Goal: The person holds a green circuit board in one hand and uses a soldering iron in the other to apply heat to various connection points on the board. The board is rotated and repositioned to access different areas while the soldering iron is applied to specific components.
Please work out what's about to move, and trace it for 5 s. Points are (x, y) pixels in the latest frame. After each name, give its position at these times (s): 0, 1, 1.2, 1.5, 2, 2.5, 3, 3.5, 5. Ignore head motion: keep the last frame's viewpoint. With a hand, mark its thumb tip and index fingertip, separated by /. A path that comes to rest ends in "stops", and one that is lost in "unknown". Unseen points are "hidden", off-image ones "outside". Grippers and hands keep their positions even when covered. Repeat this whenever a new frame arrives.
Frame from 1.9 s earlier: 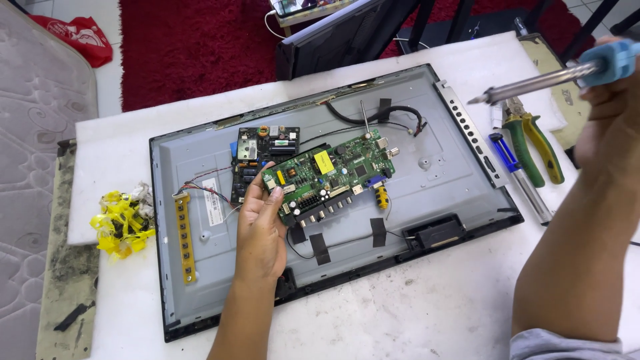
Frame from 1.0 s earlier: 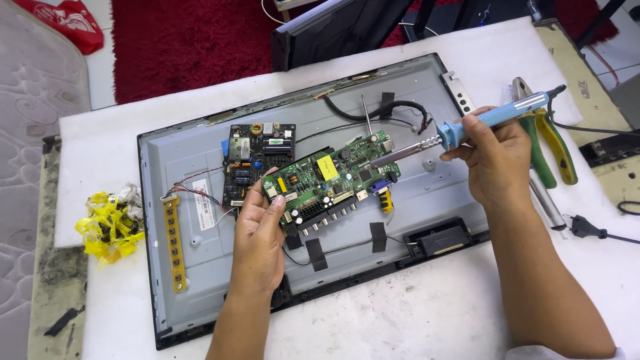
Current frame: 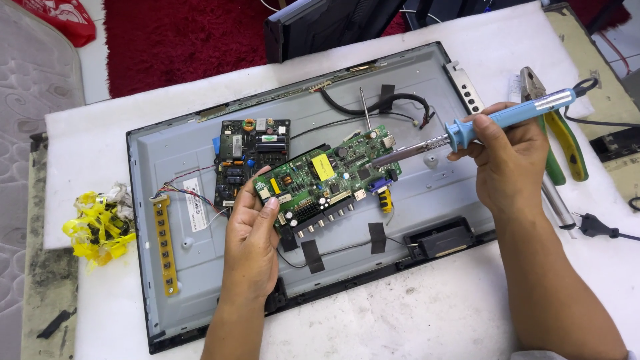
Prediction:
green circuit board: (328, 180) (330, 180) (330, 180) (330, 180) (330, 180) (313, 162) (302, 162) (330, 179) (328, 180)
blue-handled soldering iron: (474, 131) (487, 128) (485, 134) (492, 139) (492, 131) (509, 134) (507, 136) (495, 134) (494, 132)
left hand: (276, 200)/(267, 168) (276, 201)/(270, 167) (277, 201)/(270, 168) (277, 201)/(269, 168) (277, 201)/(270, 168) (273, 213)/(260, 176) (264, 225)/(247, 193) (275, 201)/(265, 168) (275, 199)/(264, 168)
right hand: (478, 117)/(480, 116) (500, 114)/(503, 112) (495, 121)/(503, 116) (502, 127)/(519, 120) (505, 119)/(511, 116) (530, 125)/(545, 118) (529, 127)/(539, 119) (505, 126)/(513, 119) (502, 120)/(512, 116)

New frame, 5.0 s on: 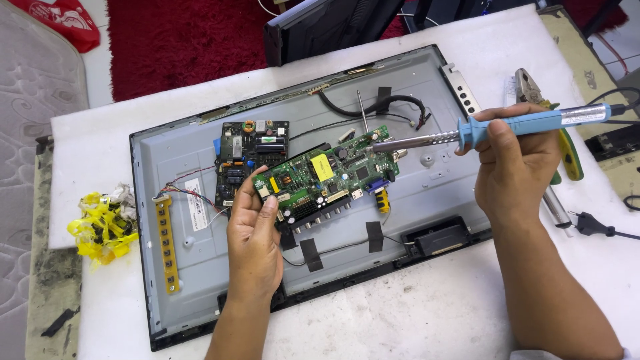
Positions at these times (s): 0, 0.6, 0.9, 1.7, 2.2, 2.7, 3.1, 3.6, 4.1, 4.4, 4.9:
blue-handled soldering iron: (486, 131) (481, 136) (483, 138) (485, 136) (505, 133) (503, 132) (504, 135) (503, 139) (510, 139) (505, 144) (485, 149)
right hand: (494, 120)/(504, 116) (486, 125)/(499, 117) (488, 127)/(502, 119) (491, 125)/(508, 118) (513, 122)/(531, 116) (511, 122)/(531, 117) (515, 125)/(537, 119) (511, 132)/(535, 125) (524, 131)/(550, 123) (517, 136)/(541, 128) (489, 142)/(508, 133)

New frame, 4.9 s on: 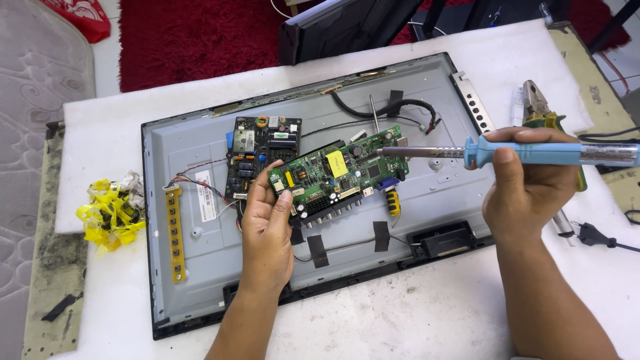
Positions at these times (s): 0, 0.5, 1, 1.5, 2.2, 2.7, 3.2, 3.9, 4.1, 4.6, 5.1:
blue-handled soldering iron: (498, 153) (497, 161) (475, 174) (467, 184) (458, 191) (459, 195) (457, 191) (457, 186) (454, 196) (469, 190) (462, 186)
right hand: (503, 147)/(521, 138) (500, 154)/(519, 146) (479, 166)/(495, 156) (465, 179)/(488, 169) (450, 193)/(473, 179) (452, 198)/(475, 184) (441, 190)/(473, 177) (449, 190)/(468, 175) (447, 207)/(468, 186) (461, 195)/(481, 175) (458, 188)/(478, 169)

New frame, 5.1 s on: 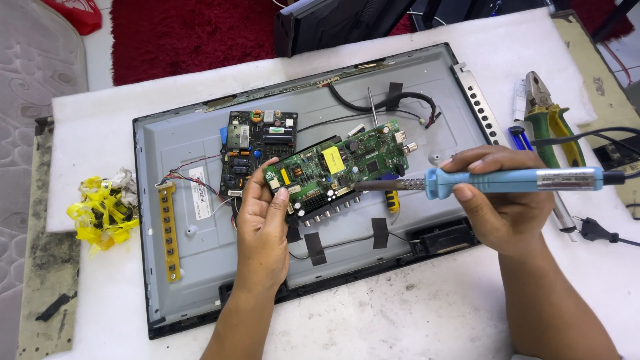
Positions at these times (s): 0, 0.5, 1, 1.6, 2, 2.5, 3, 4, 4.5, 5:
blue-handled soldering iron: (464, 183) (474, 173) (480, 150) (499, 146) (517, 138) (532, 139) (538, 132) (538, 131) (526, 138) (518, 145)
right hand: (459, 185)/(481, 166) (465, 174)/(488, 158) (483, 142)/(493, 134) (501, 133)/(513, 130) (522, 127)/(537, 124) (545, 126)/(565, 124) (549, 119)/(569, 117) (552, 119)/(565, 117) (535, 128)/(550, 126) (527, 133)/(540, 129)

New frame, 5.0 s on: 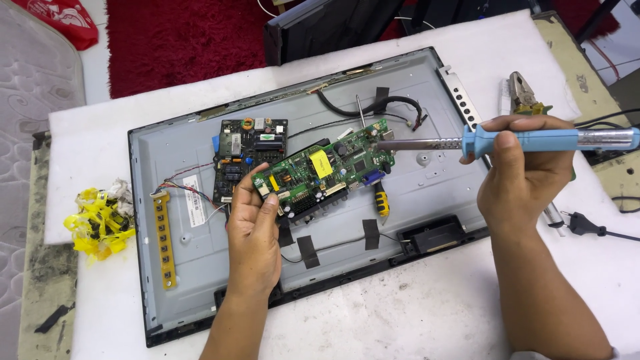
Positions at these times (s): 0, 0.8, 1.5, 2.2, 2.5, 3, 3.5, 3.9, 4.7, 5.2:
blue-handled soldering iron: (496, 143) (490, 149) (482, 148) (422, 195) (413, 199) (416, 198) (416, 198) (381, 212) (380, 219) (393, 206)
left hand: (275, 197)/(264, 165) (278, 197)/(265, 166) (277, 197)/(266, 163) (277, 199)/(271, 162) stops
right hand: (503, 131)/(515, 127) (497, 139)/(509, 132) (487, 138)/(500, 133) (419, 198)/(439, 183) (413, 202)/(432, 188) (412, 206)/(439, 192) (413, 206)/(440, 190) (374, 220)/(398, 202) (376, 223)/(393, 207) (388, 210)/(408, 191)

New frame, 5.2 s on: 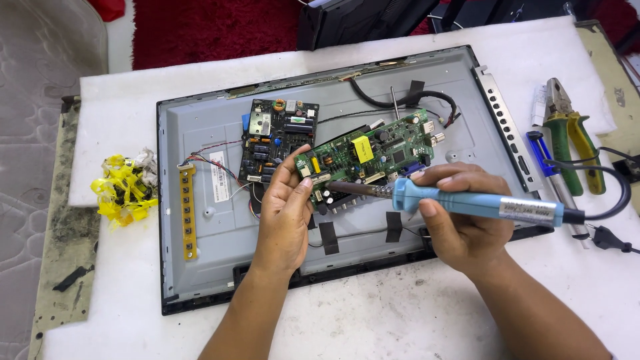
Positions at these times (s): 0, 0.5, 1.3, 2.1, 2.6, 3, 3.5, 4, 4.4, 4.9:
blue-handled soldering iron: (432, 198) (449, 189) (448, 195) (488, 181) (481, 180) (484, 177) (494, 156) (493, 157) (492, 164) (487, 176)
right hand: (425, 201)/(449, 184) (443, 188)/(468, 172) (440, 193)/(465, 178) (487, 170)/(507, 161) (480, 171)/(501, 162) (482, 168)/(502, 160) (493, 141)/(507, 142) (495, 142)/(510, 140) (495, 154)/(514, 149) (490, 166)/(513, 160)

